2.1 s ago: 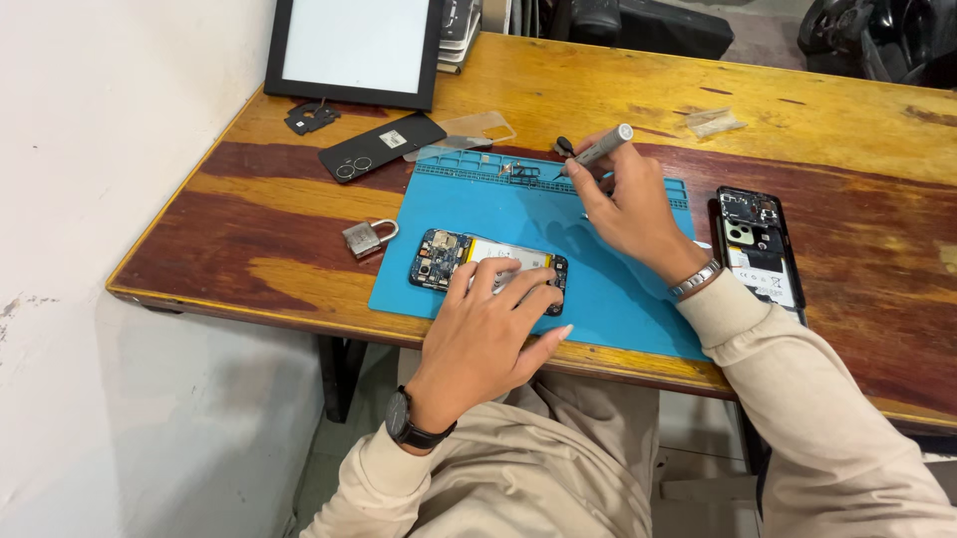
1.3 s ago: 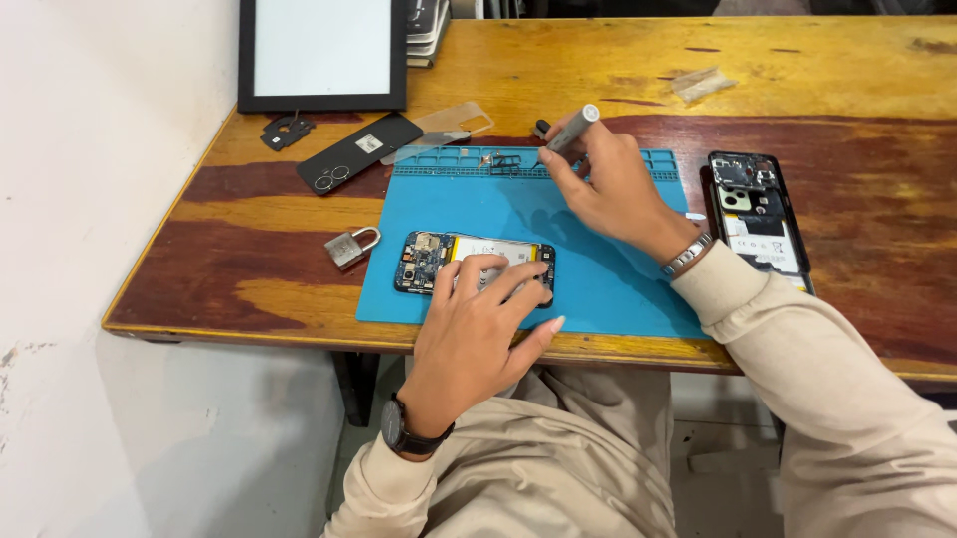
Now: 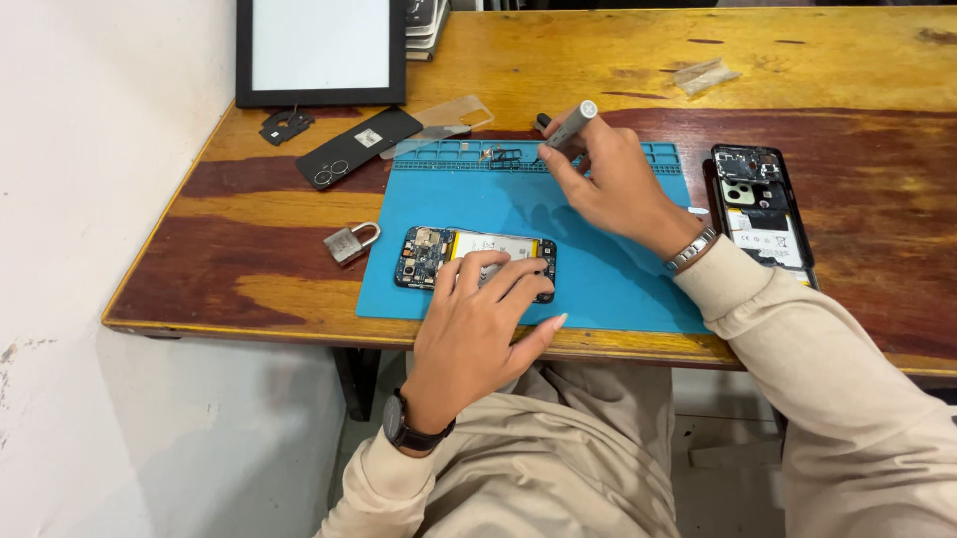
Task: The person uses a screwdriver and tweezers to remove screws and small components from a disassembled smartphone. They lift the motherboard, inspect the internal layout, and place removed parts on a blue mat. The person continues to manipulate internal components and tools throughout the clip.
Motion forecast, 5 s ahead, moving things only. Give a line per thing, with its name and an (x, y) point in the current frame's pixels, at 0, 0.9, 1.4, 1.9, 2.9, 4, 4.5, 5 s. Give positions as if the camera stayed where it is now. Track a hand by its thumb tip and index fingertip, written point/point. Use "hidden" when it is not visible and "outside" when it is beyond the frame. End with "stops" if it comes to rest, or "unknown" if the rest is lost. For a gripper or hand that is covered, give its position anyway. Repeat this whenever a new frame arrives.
silver precision screwdriver: (568, 127) (578, 112) (581, 92) (592, 64) hidden hidden hidden (543, 195)
black phone midframe: (758, 208) (758, 208) (758, 208) (758, 208) (746, 212) (590, 190) (548, 162) (454, 210)
left hand: (560, 322)/(547, 288) (445, 158)/(443, 146) (485, 97)/(477, 96) (526, 109)/(533, 115) (522, 169)/(512, 161) (545, 228)/(545, 135) (487, 212)/(491, 140) (424, 246)/(415, 174)
right hand: (543, 151)/(553, 135) (552, 132)/(562, 116) (550, 108)/(556, 93) (567, 82)/(615, 15) (716, 159)/(805, 164) (587, 115)/(581, 150) (624, 65)/(586, 138) (515, 257)/(508, 177)

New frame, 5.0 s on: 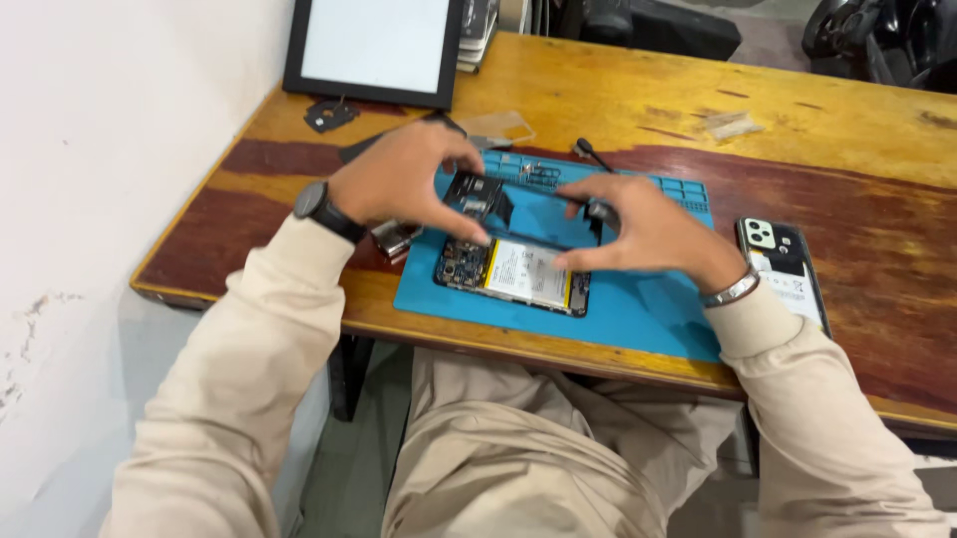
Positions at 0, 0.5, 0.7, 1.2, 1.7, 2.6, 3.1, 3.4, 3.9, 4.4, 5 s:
silver precision screwdriver: (598, 211) (578, 238) (582, 241) (585, 240) (610, 197) (616, 208) (658, 197) (661, 191) (654, 189) (653, 163) (641, 170)
opened smartphone with exposed motherboard and battery: (513, 273) (513, 273) (513, 273) (513, 273) (513, 273) (532, 270) (534, 269) (537, 268) (559, 254) stops
black phone midframe: (523, 214) (512, 256) (517, 261) (518, 261) (478, 148) (468, 178) stops
blue and silver tweezers: (649, 217) (649, 217) (649, 217) (649, 217) hidden hidden (635, 210) (669, 231) (636, 196) (617, 163) (615, 170)
left hand: (477, 246)/(471, 173) (458, 289)/(459, 220) (466, 300)/(461, 223) (472, 298)/(466, 226) (456, 189)/(412, 139) (514, 271)/(524, 210) (521, 263)/(509, 228) (495, 294)/(517, 229) (540, 294)/(536, 216) (538, 286)/(545, 227) (538, 285)/(543, 228)
right hand: (564, 268)/(561, 189) (557, 319)/(558, 240) (566, 321)/(565, 247) (563, 321)/(561, 244) (573, 213)/(568, 207) (581, 262)/(604, 232) (651, 225)/(644, 206) (641, 221)/(641, 193) (647, 218)/(650, 200) (616, 162)/(629, 158) (606, 173)/(619, 165)

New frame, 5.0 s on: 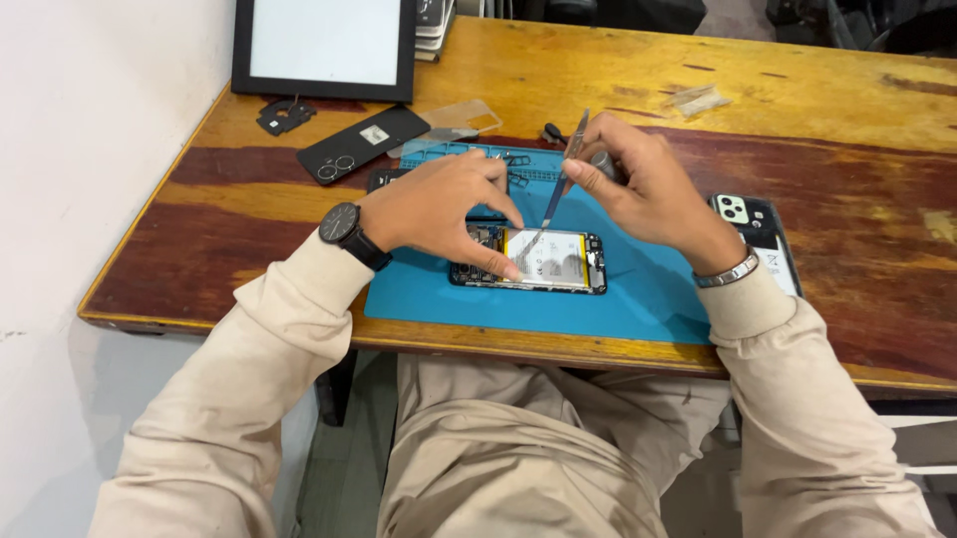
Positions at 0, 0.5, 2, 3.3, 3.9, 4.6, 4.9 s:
silver precision screwdriver: (603, 163) (606, 186) (584, 192) (567, 189) (568, 193) stops
blue and silver tweezers: (565, 169) (576, 178) (562, 185) (545, 176) (547, 181) stops
left hand: (509, 287)/(512, 228) (521, 219)/(497, 223) (490, 241)/(487, 234) stops
right hand: (568, 168)/(581, 160) (568, 198)/(564, 190) (551, 200)/(548, 198) (531, 196)/(531, 190) (534, 201)/(531, 197) (542, 199)/(541, 193) (542, 200)/(541, 195)

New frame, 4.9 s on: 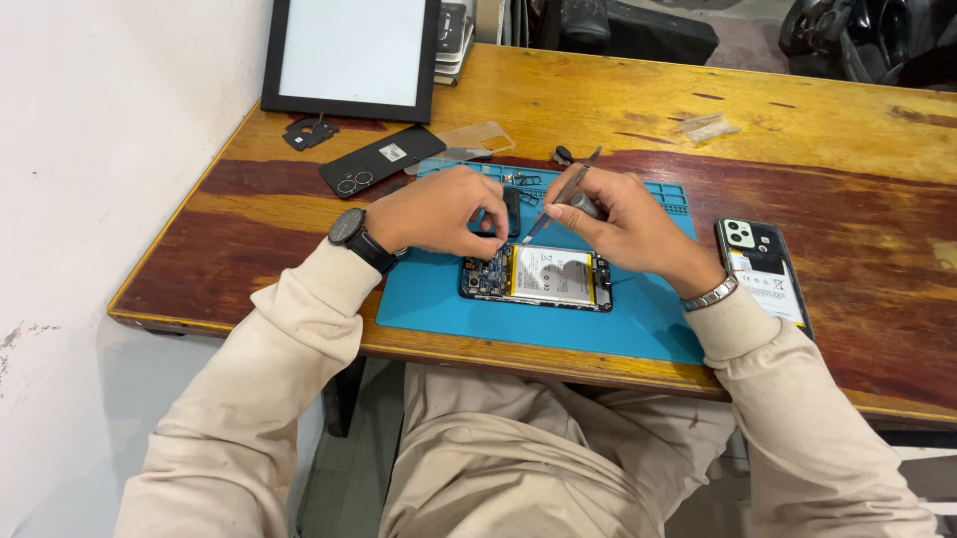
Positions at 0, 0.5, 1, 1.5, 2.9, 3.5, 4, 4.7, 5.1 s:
silver precision screwdriver: (583, 205) (574, 206) (584, 205) (583, 204) (569, 211) (561, 210) (615, 198) hidden hidden
black phone midframe: (493, 217) (493, 217) (493, 217) (493, 217) (493, 217) (448, 207) (458, 207) (513, 230) (531, 268)
blue and silver tweezers: (562, 194) (555, 195) (561, 192) (561, 194) (548, 198) (539, 188) (600, 201) (605, 238) (605, 238)
left hand: (494, 250)/(496, 241) (493, 249)/(496, 238) (491, 250)/(503, 235) (492, 250)/(501, 243) (490, 242)/(500, 242) (472, 203)/(472, 182) (433, 245)/(445, 174) (480, 259)/(498, 198) (506, 299)/(529, 237)
right hand: (551, 213)/(551, 208) (542, 212)/(540, 210) (550, 210)/(549, 203) (551, 210)/(551, 205) (535, 219)/(530, 213) (528, 204)/(524, 200) (592, 210)/(602, 205) (572, 192)/(576, 178) (553, 301)/(543, 235)

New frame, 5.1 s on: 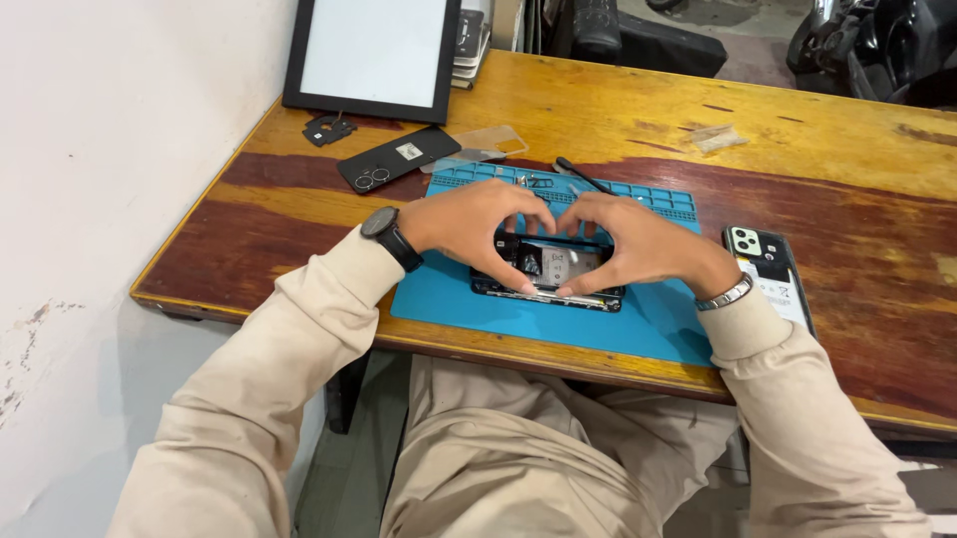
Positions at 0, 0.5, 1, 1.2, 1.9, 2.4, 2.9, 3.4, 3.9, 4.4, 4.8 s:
opened smartphone with exposed motherboard and battery: (547, 275) (549, 273) (549, 272) (551, 271) (556, 251) (539, 159) (531, 144) (541, 161) (547, 166) (547, 178) (567, 203)
black phone midframe: (547, 266) (549, 270) (549, 270) (551, 269) (557, 249) (539, 158) (531, 144) (541, 161) (547, 166) (547, 178) (567, 203)
left hand: (522, 295)/(546, 236) (509, 273)/(503, 241) (499, 288)/(504, 241) (499, 294)/(508, 237) (516, 259)/(525, 214) (494, 125)/(505, 129) (464, 109)/(475, 149) (473, 110)/(484, 152) (481, 113)/(491, 156) (509, 125)/(494, 167) (541, 174)/(528, 207)
right hand: (569, 300)/(560, 235) (571, 313)/(561, 247) (574, 318)/(561, 246) (573, 315)/(564, 244) (575, 296)/(578, 228) (615, 150)/(596, 171) (607, 159)/(599, 194) (618, 148)/(598, 187) (623, 147)/(605, 191) (621, 145)/(601, 190) (626, 142)/(607, 168)

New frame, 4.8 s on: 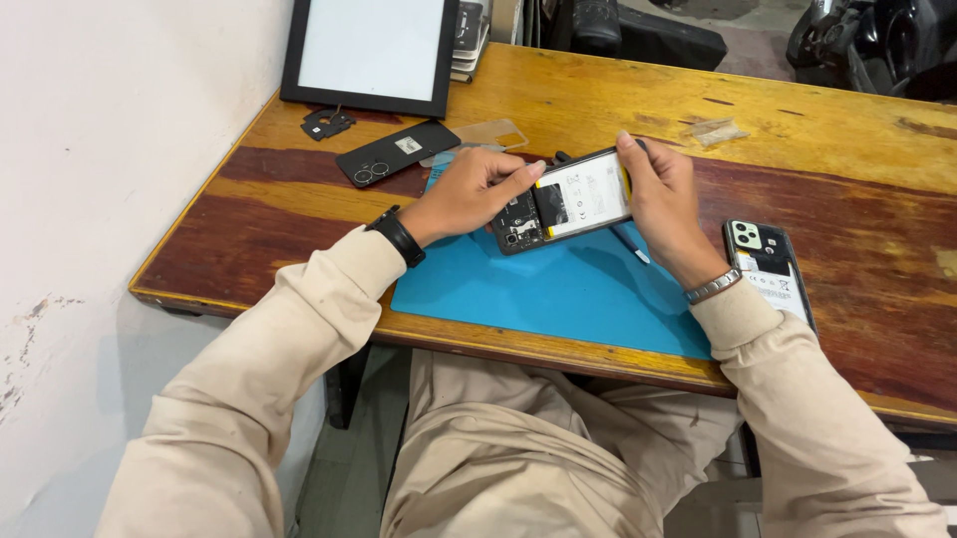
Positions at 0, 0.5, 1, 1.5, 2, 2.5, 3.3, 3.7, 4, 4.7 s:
opened smartphone with exposed motherboard and battery: (565, 199) (563, 196) (563, 189) (574, 170) (577, 142) (569, 136) (566, 139) (563, 138) (550, 151) (561, 148)
black phone midframe: (565, 199) (563, 196) (563, 189) (574, 170) (577, 142) (569, 136) (566, 139) (563, 138) (550, 151) (561, 143)
left hand: (539, 170)/(526, 203) (537, 160)/(528, 188) (538, 141)/(510, 192) (509, 123)/(511, 170) (519, 139)/(515, 178) (509, 135)/(505, 171) (522, 148)/(518, 188) (520, 147)/(513, 184) (509, 132)/(498, 175) (500, 126)/(504, 102)
right hand: (625, 137)/(606, 164) (626, 137)/(604, 165) (639, 125)/(611, 159) (664, 119)/(629, 139) (627, 141)/(618, 159) (593, 174)/(600, 170) (588, 180)/(593, 158) (586, 180)/(596, 158) (576, 186)/(581, 134) (595, 174)/(587, 147)

